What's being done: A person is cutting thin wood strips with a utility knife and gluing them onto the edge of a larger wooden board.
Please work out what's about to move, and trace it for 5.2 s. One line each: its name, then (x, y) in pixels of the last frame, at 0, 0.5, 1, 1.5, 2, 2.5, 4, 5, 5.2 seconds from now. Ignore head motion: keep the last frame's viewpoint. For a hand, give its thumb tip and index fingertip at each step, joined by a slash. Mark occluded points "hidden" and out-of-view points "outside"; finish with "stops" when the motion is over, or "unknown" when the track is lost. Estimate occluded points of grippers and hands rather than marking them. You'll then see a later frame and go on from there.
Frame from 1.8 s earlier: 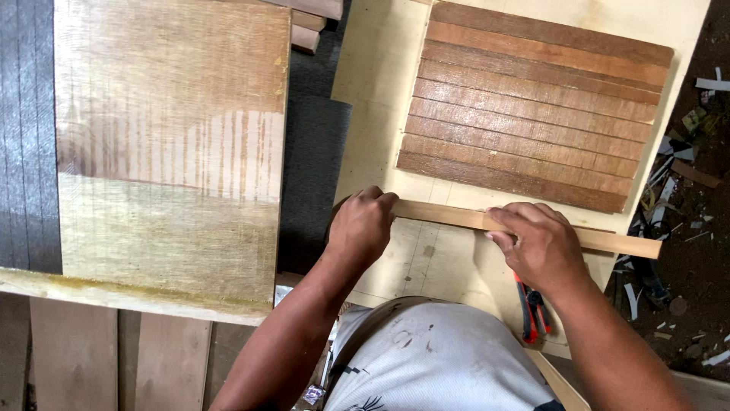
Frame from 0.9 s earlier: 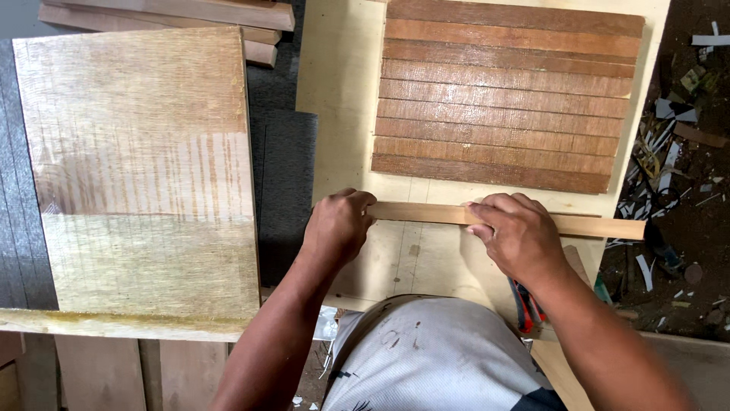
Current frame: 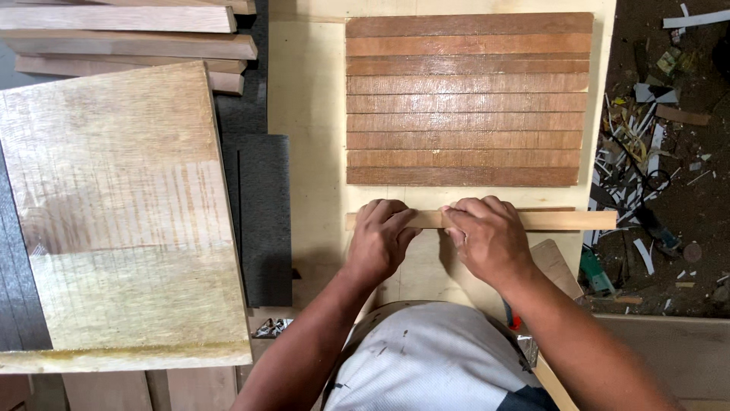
light wood-grain veneer strip: (481, 219) (481, 222) (482, 219) (480, 219) (479, 220) (489, 221) (457, 241) (438, 253) (448, 244)
brown wooden slat: (461, 212) (461, 212) (461, 212) (461, 212) (461, 212) (461, 212) (457, 232) (454, 238) (460, 231)
small wooden block: (554, 269) (554, 269) (554, 269) (554, 269) (554, 269) (554, 269) (505, 226) (351, 253) (360, 249)
left hand: (420, 228)/(416, 213) (421, 228)/(419, 219) (423, 228)/(421, 221) (417, 230)/(422, 222) (416, 230)/(423, 222) (428, 231)/(428, 221) (407, 272)/(399, 232) (331, 300)/(344, 262) (332, 285)/(344, 255)
right hand: (453, 235)/(447, 216) (505, 236)/(497, 214) (527, 227)/(520, 216) (528, 225)/(521, 216) (527, 229)/(522, 217) (573, 232)/(580, 225) (493, 229)/(523, 202) (342, 260)/(356, 233) (353, 260)/(370, 229)

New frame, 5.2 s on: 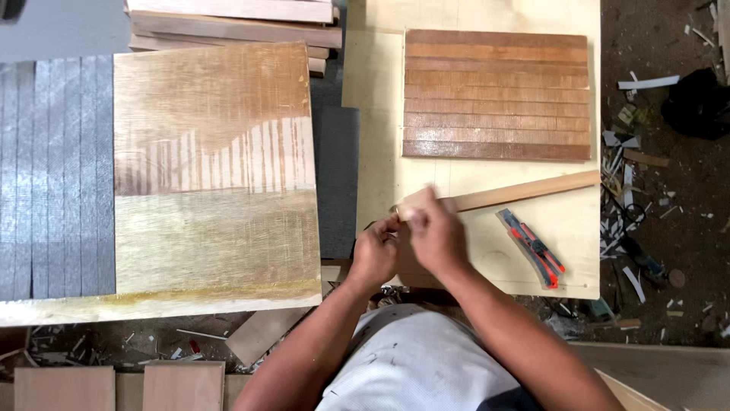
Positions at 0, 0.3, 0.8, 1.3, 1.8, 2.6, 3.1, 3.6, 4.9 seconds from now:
light wood-grain veneer strip: (496, 196) (499, 196) (495, 195) (527, 191) (536, 195) (496, 215) hidden hidden hidden
brown wooden slat: (496, 201) (494, 202) (482, 204) (500, 201) (503, 206) (456, 232) (450, 237) (467, 218) (474, 216)
red and black utility knife: (532, 248) (532, 248) (532, 248) (532, 248) (532, 248) (572, 245) (559, 214) (540, 209) (530, 212)
small wooden block: (417, 207) (412, 202) (491, 188) (526, 181) (649, 179) (584, 220) stops
left hand: (390, 241)/(399, 216) (391, 231)/(386, 201) (412, 223)/(400, 208) (466, 219)/(464, 191) (466, 215)/(460, 201) (480, 222)/(482, 216) (502, 207)/(491, 187) (507, 199)/(496, 187) (506, 199)/(496, 188)
right hand: (412, 214)/(427, 188) (404, 209)/(419, 178) (485, 197)/(502, 166) (518, 191)/(541, 157) (640, 182)/(675, 162) (558, 270)/(560, 255) (547, 237)/(537, 195) (534, 234)/(521, 194) (535, 232)/(520, 193)

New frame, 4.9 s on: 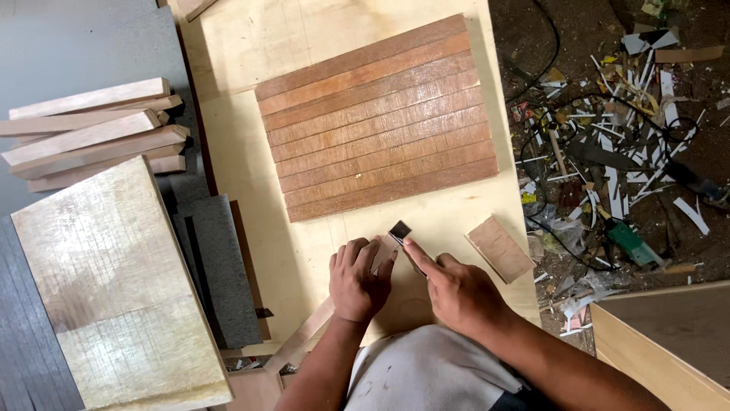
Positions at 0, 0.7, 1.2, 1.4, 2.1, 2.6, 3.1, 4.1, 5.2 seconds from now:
light wood-grain veneer strip: hidden hidden hidden hidden (242, 239) (50, 136) (65, 146) stops
brown wooden slat: (330, 306) (329, 304) (334, 365) (342, 376) (243, 242) (53, 142) (66, 151) stops
red and black utility knife: (420, 264) (440, 282) (454, 288) stops
small dark veneer offcut: (399, 231) (398, 233) (423, 334) (479, 338) hidden hidden hidden hidden hidden
left hand: (392, 253)/(380, 242) (391, 259)/(378, 246) (412, 357)/(399, 330) (407, 379)/(391, 351) outside outside outside outside/(110, 402) (120, 404)/(111, 396)
right hand: (436, 280)/(407, 242) (453, 305)/(438, 261) (433, 338)/(433, 333) (487, 358)/(484, 332) (291, 322)/(290, 304) (77, 189)/(42, 141) (59, 408)/(58, 404) outside/(69, 409) (79, 410)/(71, 407)

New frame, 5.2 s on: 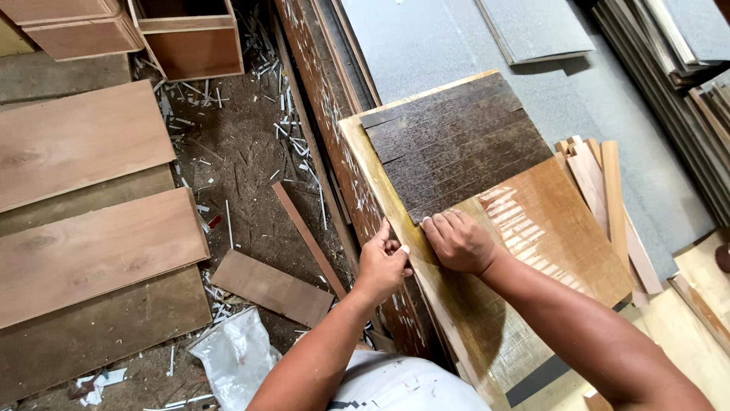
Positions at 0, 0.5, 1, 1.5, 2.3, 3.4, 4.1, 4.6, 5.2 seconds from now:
light wood-grain veneer strip: (488, 183) (484, 183) (695, 140) (690, 349) outside outside outside outside outside
left hand: (404, 248)/(384, 220) (403, 248)/(383, 219) (411, 253)/(389, 218) (369, 228)/(371, 214) outside/(618, 410) outside/(611, 396) outside/(576, 402) outside outside
right hand: (430, 233)/(427, 220) (429, 220)/(426, 208) (670, 145)/(663, 149) unknown

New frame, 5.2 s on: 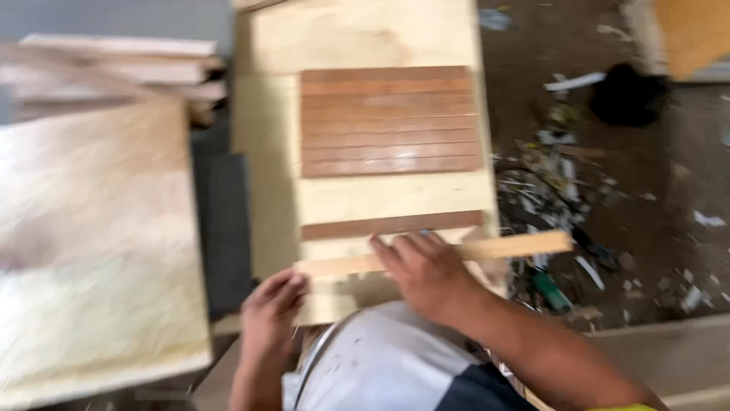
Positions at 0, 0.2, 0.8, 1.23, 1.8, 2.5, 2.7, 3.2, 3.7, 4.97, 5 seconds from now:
light wood-grain veneer strip: (436, 256) (419, 260) (423, 240) (403, 230) (397, 226) (393, 224) (393, 224) (391, 223) (396, 222) (410, 223) (410, 222)
left hand: (301, 279)/(299, 272) (292, 275)/(289, 267) (302, 260)/(290, 246) (295, 252)/(294, 239) (298, 251)/(296, 240) (299, 248)/(295, 239) (299, 249)/(295, 240) (294, 244)/(293, 238) (296, 242)/(292, 224) (310, 257)/(305, 227) (314, 254)/(309, 225)
right hand: (387, 274)/(370, 245) (396, 271)/(381, 258) (392, 253)/(383, 235) (387, 240)/(379, 224) stops

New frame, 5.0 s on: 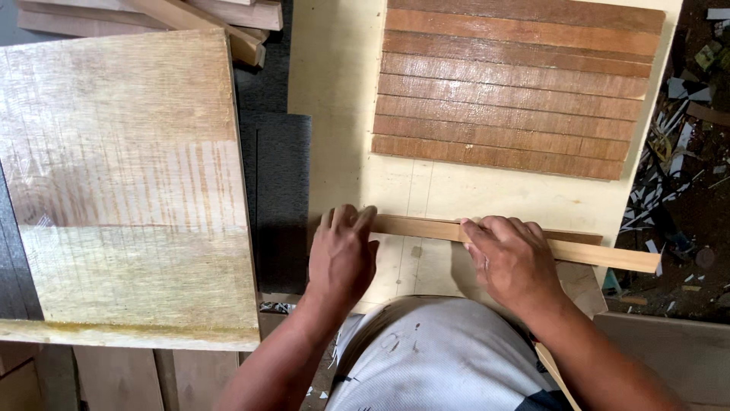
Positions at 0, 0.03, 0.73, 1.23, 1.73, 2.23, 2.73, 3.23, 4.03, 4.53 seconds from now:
light wood-grain veneer strip: (508, 241) (509, 241) (507, 240) (507, 236) (506, 235) (511, 236) (512, 236) (517, 238) (498, 237) (493, 235)
left hand: (372, 248)/(371, 213) (378, 247)/(377, 214) (422, 234)/(423, 226) (420, 235)/(427, 229) (424, 237)/(431, 223) (428, 240)/(434, 227) (429, 240)/(441, 226) (447, 235)/(437, 229) (382, 233)/(357, 208) (373, 237)/(364, 210)
right hand: (471, 247)/(464, 226) (471, 247)/(464, 226) (534, 258)/(527, 231) (563, 259)/(557, 235) (560, 251)/(556, 235) (566, 250)/(557, 234) (566, 256)/(561, 230) (580, 262)/(585, 250) (605, 250)/(635, 235) (582, 260)/(590, 236)

